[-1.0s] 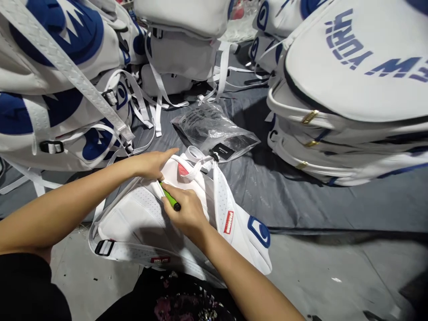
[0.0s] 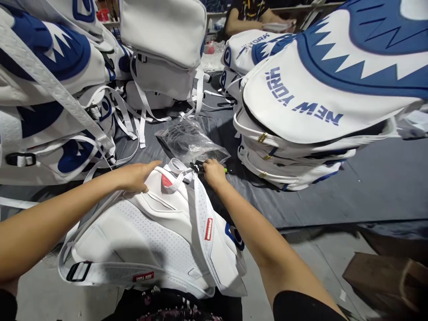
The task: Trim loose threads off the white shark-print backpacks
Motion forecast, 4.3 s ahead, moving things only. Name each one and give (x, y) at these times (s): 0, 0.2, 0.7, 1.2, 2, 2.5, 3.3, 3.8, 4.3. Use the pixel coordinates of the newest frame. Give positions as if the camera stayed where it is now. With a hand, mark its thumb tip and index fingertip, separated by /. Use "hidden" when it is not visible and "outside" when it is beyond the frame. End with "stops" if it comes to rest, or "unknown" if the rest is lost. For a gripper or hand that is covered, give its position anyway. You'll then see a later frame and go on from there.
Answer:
white shark-print backpack: (155, 234) (156, 238) (156, 236) (161, 237) (153, 244) (147, 252) (150, 251) (143, 250) (168, 245)
green thread trimmer: (224, 170) (226, 172) (232, 177) (248, 190) (197, 230) (144, 202) (145, 218) (190, 226) (236, 234)
black card tag: hidden (210, 159) (199, 161) (211, 170) (149, 225) hidden hidden hidden hidden
left hand: (146, 189)/(159, 162) (146, 190)/(159, 162) (144, 191)/(158, 162) (149, 188)/(159, 160) (129, 231)/(124, 191) (131, 226)/(122, 195) (131, 224)/(124, 195) (125, 221)/(124, 194) (138, 218)/(137, 184)
right hand: (206, 167)/(203, 168) (213, 161)/(211, 161) (201, 167)/(198, 169) (210, 176)/(211, 170) (156, 228)/(152, 225) (132, 208)/(133, 217) (137, 221)/(131, 207) (131, 219)/(134, 212) (203, 228)/(195, 227)

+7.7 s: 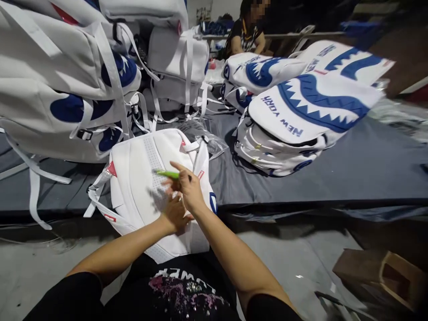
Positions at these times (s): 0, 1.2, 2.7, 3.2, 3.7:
white shark-print backpack: (159, 192) (175, 181) (171, 184) (168, 196) (155, 177)
green thread trimmer: (170, 175) (201, 192) hidden (211, 176) (214, 178)
left hand: (195, 213)/(196, 196) (189, 157)/(179, 150) (189, 163)/(185, 156) (187, 174)/(186, 168) (189, 174)/(187, 173)
right hand: (180, 166)/(167, 163) (196, 200)/(200, 188) unknown

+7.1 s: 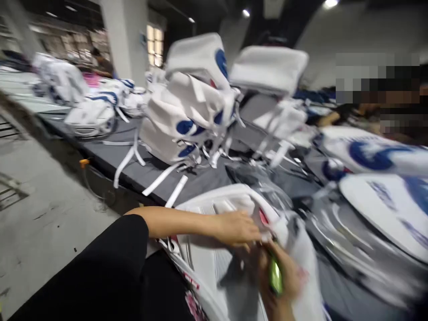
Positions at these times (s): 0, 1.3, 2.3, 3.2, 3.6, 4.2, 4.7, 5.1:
white shark-print backpack: (241, 259) (240, 238) (245, 237) (239, 235) (245, 241) (250, 242) (254, 239) (247, 242)
green thread trimmer: (275, 272) (279, 243) (271, 232) (267, 233) (270, 236) (261, 227) (252, 225) (240, 218)
left hand: (253, 253)/(253, 239) (256, 221)/(282, 210) (258, 216)/(280, 210) (257, 213)/(277, 209) (246, 215)/(277, 207) (238, 206)/(273, 202) (227, 198)/(258, 183) (220, 196)/(244, 181)
right hand: (262, 246)/(263, 240) (269, 237)/(263, 230) (264, 230)/(260, 223) (259, 227)/(258, 224) (262, 229)/(261, 226) (255, 222)/(255, 217) (245, 221)/(245, 215) (236, 215)/(234, 210)

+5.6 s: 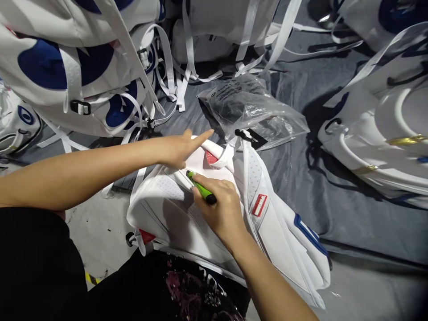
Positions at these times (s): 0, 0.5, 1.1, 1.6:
white shark-print backpack: (224, 214) (216, 212) stops

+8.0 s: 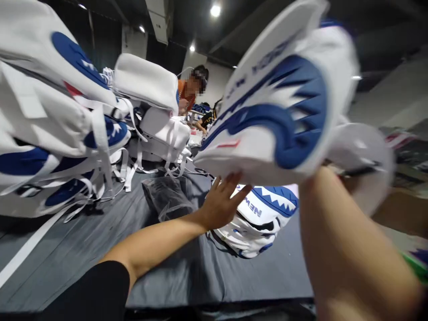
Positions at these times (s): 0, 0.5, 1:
white shark-print backpack: (281, 111) (206, 143) (204, 152)
green thread trimmer: hidden (223, 170) (209, 182)
left hand: (238, 205)/(251, 191) (210, 170)/(209, 154) (194, 172)/(195, 165)

